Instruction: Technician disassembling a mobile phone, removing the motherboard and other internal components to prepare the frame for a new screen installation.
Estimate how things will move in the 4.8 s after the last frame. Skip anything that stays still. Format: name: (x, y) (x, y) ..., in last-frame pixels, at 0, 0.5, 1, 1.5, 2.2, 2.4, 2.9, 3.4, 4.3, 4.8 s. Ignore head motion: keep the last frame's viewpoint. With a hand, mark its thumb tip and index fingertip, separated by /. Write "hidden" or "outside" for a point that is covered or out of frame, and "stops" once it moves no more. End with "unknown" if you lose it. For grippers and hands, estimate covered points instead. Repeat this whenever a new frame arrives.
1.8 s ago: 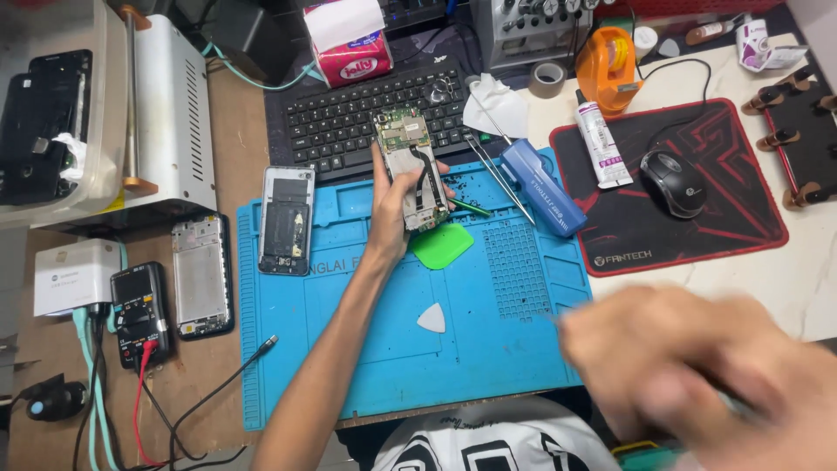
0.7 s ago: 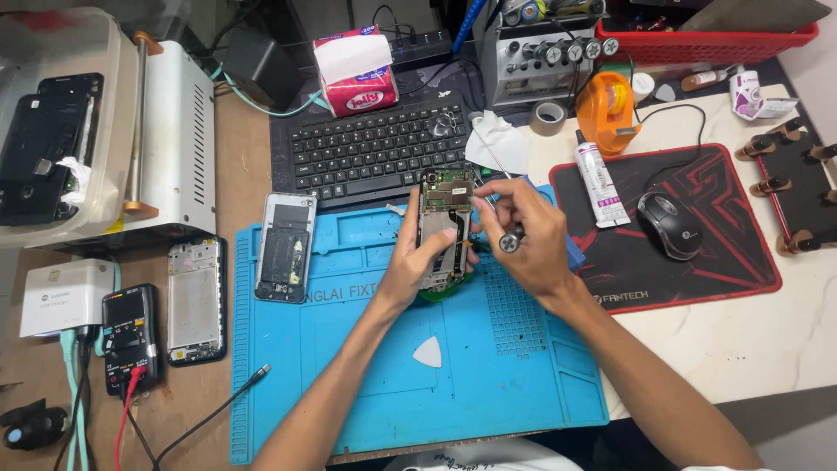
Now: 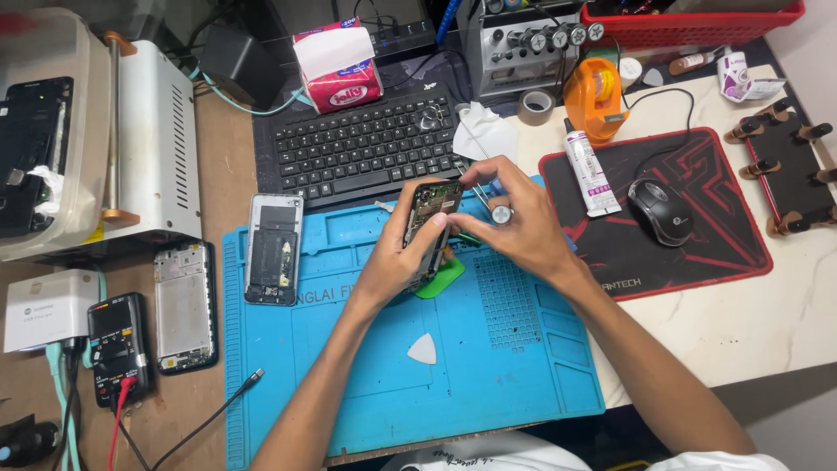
phone frame with black screen: (429, 235) (428, 236) (426, 236) (421, 239) (411, 230) (413, 230) (417, 233) (423, 237) (439, 261) (438, 268)
green phone motherboard: (435, 201) (438, 205) (437, 204) (433, 200) (472, 173) (470, 175) (469, 176) (479, 169) (465, 186) (437, 199)
dark precision screwdriver with silver cap: (500, 212) (501, 212) (505, 201) (513, 197) (554, 166) (552, 166) (549, 168) (544, 172) (533, 172) (488, 206)
left hand: (447, 220)/(455, 186) (446, 218)/(456, 186) (447, 219)/(456, 191) (442, 214)/(448, 192) (428, 204)/(441, 192) (431, 207)/(442, 191) (434, 210)/(451, 194) (441, 216)/(462, 195) (433, 217)/(425, 208) (435, 207)/(445, 199)
right hand: (451, 219)/(461, 179) (456, 215)/(464, 182) (455, 209)/(469, 188) (461, 198)/(461, 182) (500, 161)/(491, 160) (496, 161)/(489, 160) (497, 160)/(482, 158) (488, 172)/(489, 169) (488, 186)/(475, 167) (455, 204)/(456, 192)

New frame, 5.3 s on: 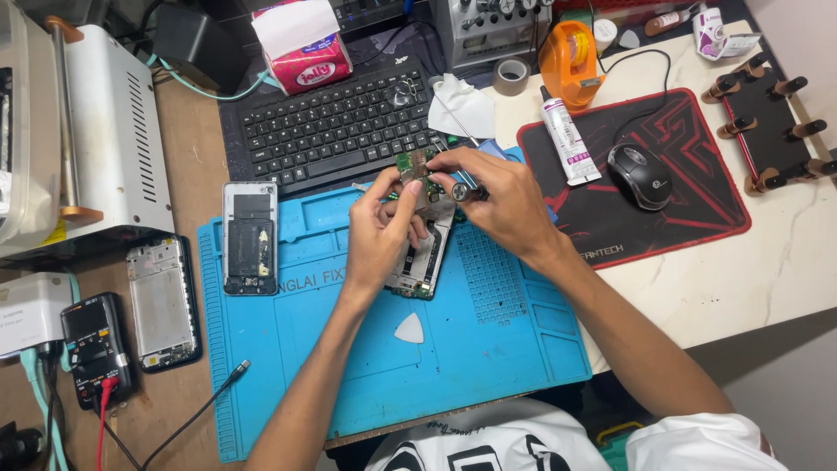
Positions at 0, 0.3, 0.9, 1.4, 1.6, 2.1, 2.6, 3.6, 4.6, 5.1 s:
green phone motherboard: (420, 177) (429, 183) (428, 184) (431, 188) (431, 186) (419, 179) (406, 172) (144, 271) (267, 212) (338, 171)
dark precision screwdriver with silver cap: (466, 188) (471, 180) (471, 180) (463, 185) (463, 185) (469, 185) (464, 184) (251, 276) (331, 195) (380, 148)
left hand: (414, 186)/(425, 172) (423, 194)/(435, 184) (421, 192)/(434, 180) (426, 196)/(440, 184) (426, 194)/(439, 182) (414, 184)/(429, 172) (401, 178)/(415, 173) (135, 277)/(156, 266) (262, 218)/(273, 215) (344, 183)/(346, 177)
right hand: (435, 178)/(428, 167) (441, 179)/(438, 177) (439, 179)/(437, 177) (460, 190)/(446, 180) (460, 190)/(444, 181) (441, 168)/(433, 168) (425, 167)/(423, 163) (254, 283)/(254, 282) (313, 211)/(309, 212) (356, 164)/(351, 165)

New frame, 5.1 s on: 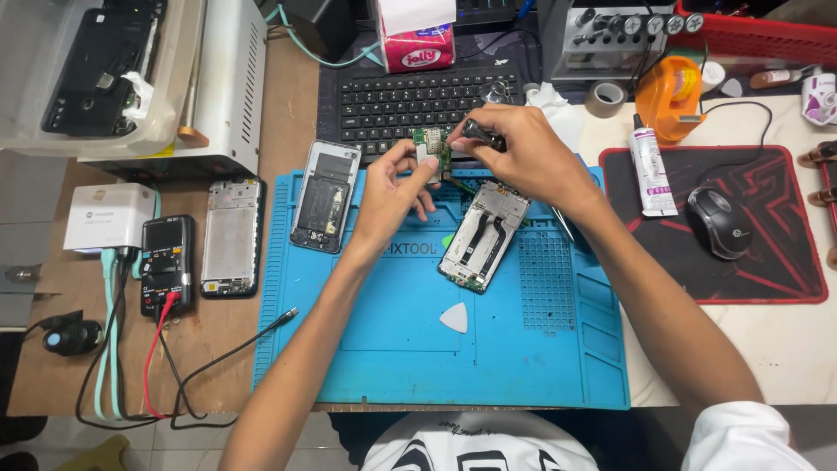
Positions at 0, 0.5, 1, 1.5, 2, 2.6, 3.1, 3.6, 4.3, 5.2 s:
green phone motherboard: (430, 150) (431, 177) (438, 185) (415, 149) (419, 149) (427, 179) (424, 178) (428, 182) (429, 180) (313, 216)
dark precision screwdriver with silver cap: (484, 135) (490, 133) (478, 151) (485, 138) (481, 144) (469, 145) (463, 154) (462, 156) (464, 151) (376, 180)
left hand: (434, 163)/(434, 158) (405, 175)/(425, 172) (428, 179)/(435, 184) (431, 169)/(422, 162) (430, 170)/(419, 152) (402, 184)/(418, 156) (430, 169)/(436, 165) (434, 174)/(443, 166) (433, 172)/(441, 168) (315, 208)/(325, 199)
right hand: (456, 145)/(452, 146) (456, 143)/(453, 141) (455, 164)/(452, 161) (460, 146)/(453, 141) (465, 150)/(454, 143) (440, 170)/(434, 133) (435, 163)/(429, 145) (438, 166)/(435, 155) (436, 162)/(440, 158) (360, 197)/(360, 189)

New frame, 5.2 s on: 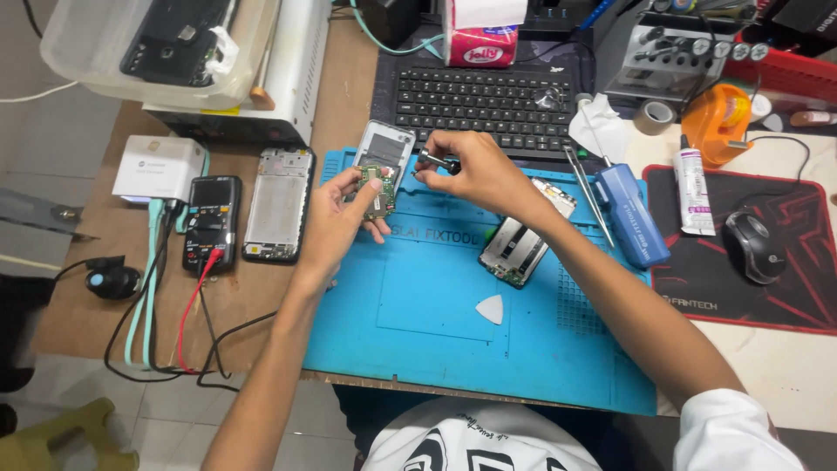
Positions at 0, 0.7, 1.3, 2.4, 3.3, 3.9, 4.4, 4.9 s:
green phone motherboard: (377, 187) (293, 214) (329, 202) (386, 139) (387, 143) (388, 144) (405, 143) (405, 139)
dark precision screwdriver with silver cap: (439, 161) (348, 197) (382, 181) (426, 122) (431, 117) (429, 131) (472, 143) (571, 163)
left hand: (381, 179)/(389, 173) (301, 201)/(316, 188) (338, 194)/(347, 177) (364, 134)/(370, 125) (361, 143)/(367, 125) (362, 143)/(370, 129) (391, 148)/(401, 130) (507, 181)/(517, 170)
right hand: (422, 175)/(422, 168) (347, 207)/(341, 206) (354, 196)/(349, 188) (404, 131)/(401, 121) (419, 125)/(417, 124) (423, 136)/(410, 137) (462, 152)/(458, 157) (554, 177)/(555, 177)

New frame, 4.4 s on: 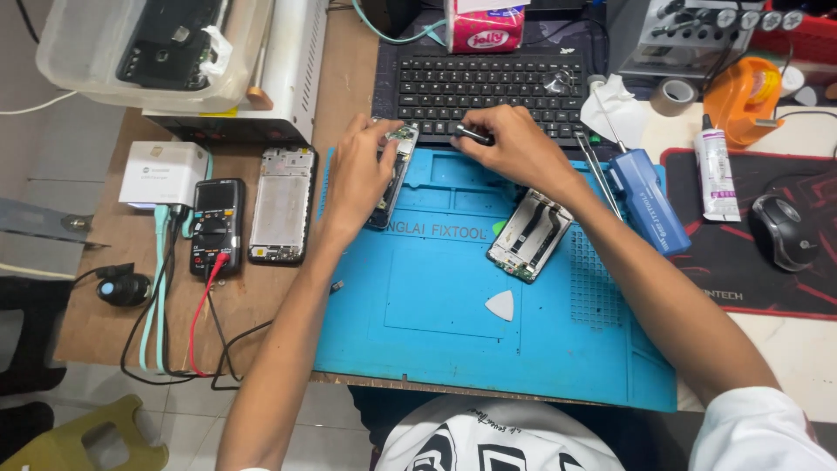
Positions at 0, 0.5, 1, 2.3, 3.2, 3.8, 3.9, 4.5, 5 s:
phone frame with black screen: (532, 232) (541, 224) (544, 216) (498, 140) (481, 122) (479, 131) (482, 131) (495, 139) (497, 159)
dark precision screwdriver with silver cap: (475, 133) (575, 150) (571, 155) (561, 163) (569, 121) (569, 120) (567, 123) (556, 140) (562, 133)
left hand: (391, 142)/(401, 123) (512, 172)/(523, 160) (535, 158)/(551, 144) (487, 126)/(482, 123) (466, 113)/(466, 107) (460, 120)/(462, 111) (467, 120)/(469, 111) (481, 126)/(482, 117) (455, 117)/(486, 119)
right hand: (465, 144)/(461, 149) (563, 165)/(564, 165) (563, 177)/(557, 165) (532, 182)/(536, 160) (567, 126)/(577, 117) (570, 128)/(576, 110) (566, 130)/(572, 113) (558, 145)/(567, 133) (568, 143)/(572, 110)

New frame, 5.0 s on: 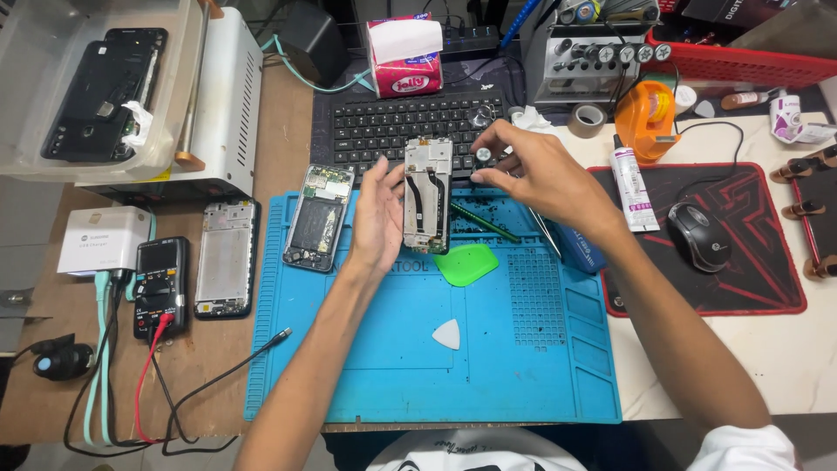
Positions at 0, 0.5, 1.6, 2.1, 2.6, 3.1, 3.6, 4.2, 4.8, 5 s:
phone frame with black screen: (426, 195) (409, 200) (339, 173) (235, 207) (230, 213) (355, 205) (411, 196) (434, 223) (447, 225) (447, 225)
left hand: (380, 161)/(415, 157) (421, 174)/(427, 155) (297, 144)/(357, 123) (177, 186)/(248, 155) (169, 190)/(241, 162) (316, 170)/(389, 191) (374, 162)/(441, 177) (407, 207)/(428, 173) (430, 220)/(443, 167) (431, 223)/(443, 168)
right hand: (477, 179)/(477, 148) (495, 176)/(497, 182) (410, 267)/(413, 241) (337, 254)/(344, 253) (320, 260)/(314, 259) (414, 245)/(420, 251) (452, 241)/(466, 253) (462, 235)/(457, 225) (460, 237)/(455, 226) (466, 230)/(460, 210)

